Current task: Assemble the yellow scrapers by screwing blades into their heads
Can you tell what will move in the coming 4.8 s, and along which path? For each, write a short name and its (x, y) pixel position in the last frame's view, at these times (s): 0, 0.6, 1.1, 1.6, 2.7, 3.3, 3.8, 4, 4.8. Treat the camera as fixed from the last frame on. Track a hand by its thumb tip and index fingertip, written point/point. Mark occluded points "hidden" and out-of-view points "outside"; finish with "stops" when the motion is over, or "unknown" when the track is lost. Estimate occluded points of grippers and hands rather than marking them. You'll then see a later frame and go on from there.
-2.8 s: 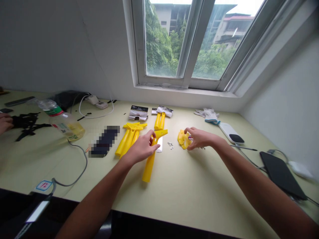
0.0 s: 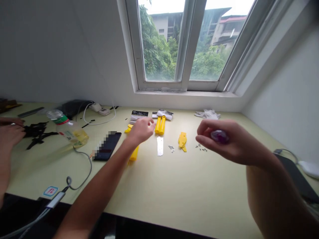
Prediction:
screwdriver with clear purple handle: (219, 137) (203, 167) (200, 168) stops
yellow scraper: (163, 125) (162, 125) (164, 126) (162, 135) (219, 95) (204, 105) (197, 109) (195, 111) (167, 144)
black and white cardboard sleeve: (166, 115) (170, 116) (168, 114) (165, 123) (166, 128) (138, 118) (138, 109) (139, 114) (137, 115)
metal scraper blade: hidden hidden hidden (166, 111) (247, 77) (222, 85) (213, 89) (211, 91) (175, 117)
left hand: (155, 125)/(154, 126) (169, 122)/(167, 118) (167, 129)/(161, 123) (166, 141)/(159, 138) (155, 129)/(155, 120) (133, 119)/(132, 113) (133, 111)/(131, 110) (132, 111)/(131, 112) (172, 128)/(181, 132)
right hand: (196, 141)/(200, 143) (170, 171)/(176, 168) (178, 158)/(180, 157) (178, 123)/(182, 121) (246, 94)/(246, 96) (228, 97)/(228, 99) (220, 100)/(220, 102) (218, 101)/(218, 103) (188, 124)/(186, 125)

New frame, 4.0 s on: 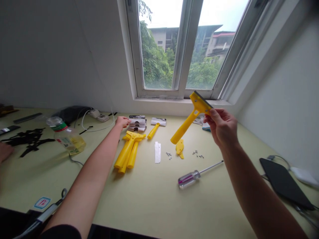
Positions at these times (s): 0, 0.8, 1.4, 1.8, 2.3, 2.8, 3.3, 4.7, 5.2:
screwdriver with clear purple handle: (196, 175) (196, 175) (197, 165) (224, 133) (186, 142) (186, 142) (187, 143) (188, 148) (188, 151)
yellow scraper: (190, 119) (165, 151) (158, 158) (161, 174) (159, 175) stops
metal scraper blade: (204, 100) (172, 124) (172, 140) (182, 179) (179, 181) stops
left hand: (130, 117)/(129, 118) (169, 135)/(178, 138) (165, 152)/(170, 155) (168, 181)/(175, 179) (168, 181)/(173, 180) (169, 181)/(174, 180) (169, 182)/(174, 180) (169, 181)/(172, 181) (169, 183)/(172, 177)
right hand: (211, 110)/(211, 111) (184, 131)/(182, 132) (200, 172)/(189, 164) (252, 113)/(225, 129) (198, 122)/(189, 133) (198, 120)/(188, 131) (199, 121)/(188, 131) (193, 139)/(192, 138) (191, 139)/(186, 137)

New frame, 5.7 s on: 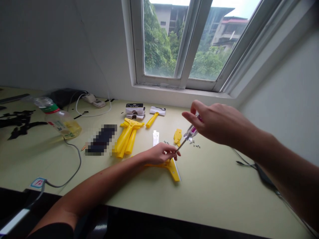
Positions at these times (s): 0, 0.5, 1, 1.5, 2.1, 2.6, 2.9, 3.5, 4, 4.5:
screwdriver with clear purple handle: (189, 135) (184, 132) (183, 134) (188, 138) (181, 134) (182, 136) (185, 136) (184, 135) (183, 136) (190, 133)
left hand: (176, 156)/(181, 158) (176, 156)/(177, 157) (176, 158)/(177, 160) (178, 161)/(174, 160) (177, 161)/(176, 160) (178, 162)/(177, 161) (177, 161)/(177, 162) (178, 161)/(177, 161) (177, 162)/(178, 162) (173, 157)/(178, 157)
right hand: (186, 117)/(191, 116) (186, 121)/(181, 121) (184, 128)/(175, 117) (186, 122)/(187, 120) (184, 121)/(182, 120) (184, 126)/(184, 127) (186, 123)/(182, 120) (186, 124)/(175, 116) (182, 126)/(176, 116) (189, 113)/(188, 108)

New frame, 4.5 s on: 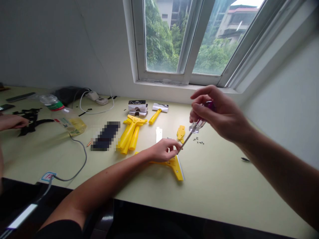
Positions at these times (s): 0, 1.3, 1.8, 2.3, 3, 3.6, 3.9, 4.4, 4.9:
screwdriver with clear purple handle: (194, 127) (201, 141) (203, 138) (191, 147) (190, 153) (198, 152) (198, 146) (193, 131) (191, 129)
yellow scraper: (163, 162) (163, 160) (163, 160) (162, 160) (162, 161) (162, 163) (161, 164) (163, 157) (163, 154)
metal scraper blade: (181, 169) (182, 169) (182, 169) (181, 169) (180, 168) (183, 172) (183, 171) (183, 160) (184, 160)
left hand: (176, 152)/(181, 152) (179, 163)/(178, 161) (179, 163)/(176, 161) (178, 162)/(175, 161) (174, 157)/(183, 158) (187, 171)/(185, 169) (183, 165)/(186, 167) (185, 155)/(180, 155) (183, 152)/(183, 153)
right hand: (193, 107)/(192, 101) (205, 118)/(211, 115) (207, 112)/(211, 110) (192, 128)/(194, 126) (192, 143)/(177, 136) (202, 145)/(188, 134) (199, 123)/(190, 118) (197, 121)/(191, 113) (196, 117)/(187, 111)

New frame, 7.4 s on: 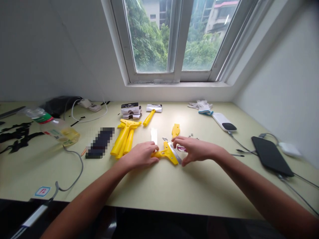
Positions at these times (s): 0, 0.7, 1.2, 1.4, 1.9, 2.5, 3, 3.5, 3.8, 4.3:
screwdriver with clear purple handle: (184, 148) (182, 152) (183, 144) (185, 140) (156, 123) (175, 131) (174, 134) (170, 133) (169, 136) (187, 124)
yellow scraper: (157, 154) (153, 148) (152, 150) (153, 154) (152, 162) (153, 149) (158, 150) (157, 149) (157, 150) (155, 146)
metal scraper blade: (175, 153) (181, 160) (186, 166) (186, 162) (153, 138) stops
left hand: (160, 159)/(159, 153) (153, 155)/(152, 151) (154, 156)/(152, 152) (154, 161)/(153, 156) (154, 169)/(152, 163) (157, 153)/(155, 150) (161, 155)/(158, 152) (161, 153)/(158, 152) (161, 154)/(158, 153) (159, 150)/(155, 149)
right hand: (183, 166)/(175, 150) (184, 172)/(178, 154) (185, 161)/(182, 149) (186, 155)/(184, 145) (153, 135)/(153, 128) (169, 140)/(167, 136) (165, 140)/(164, 134) (166, 141)/(164, 139) (167, 140)/(169, 141) (185, 131)/(187, 131)

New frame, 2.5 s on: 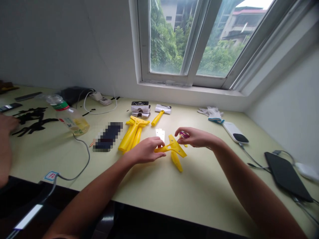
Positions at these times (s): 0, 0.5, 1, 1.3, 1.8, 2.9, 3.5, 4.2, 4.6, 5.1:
screwdriver with clear purple handle: (187, 135) (185, 138) (181, 136) (179, 139) (198, 129) (186, 130) (183, 134) (204, 127) (212, 132) (212, 132)
yellow scraper: (162, 149) (167, 151) (166, 150) (166, 151) (163, 147) (158, 141) (160, 144) (125, 126) (122, 133) (128, 129)
left hand: (167, 155)/(164, 151) (170, 157)/(166, 153) (170, 155)/(167, 153) (169, 156)/(166, 154) (167, 151)/(164, 150) (163, 143)/(160, 140) (165, 147)/(160, 146) (134, 125)/(128, 124) (129, 126)/(125, 124) (132, 126)/(129, 125)
right hand: (179, 143)/(177, 139) (175, 143)/(174, 136) (176, 144)/(173, 142) (176, 143)/(178, 144) (195, 136)/(198, 136) (177, 137)/(180, 133) (177, 141)/(174, 140) (200, 133)/(202, 133) (211, 141)/(210, 140) (211, 142)/(210, 141)

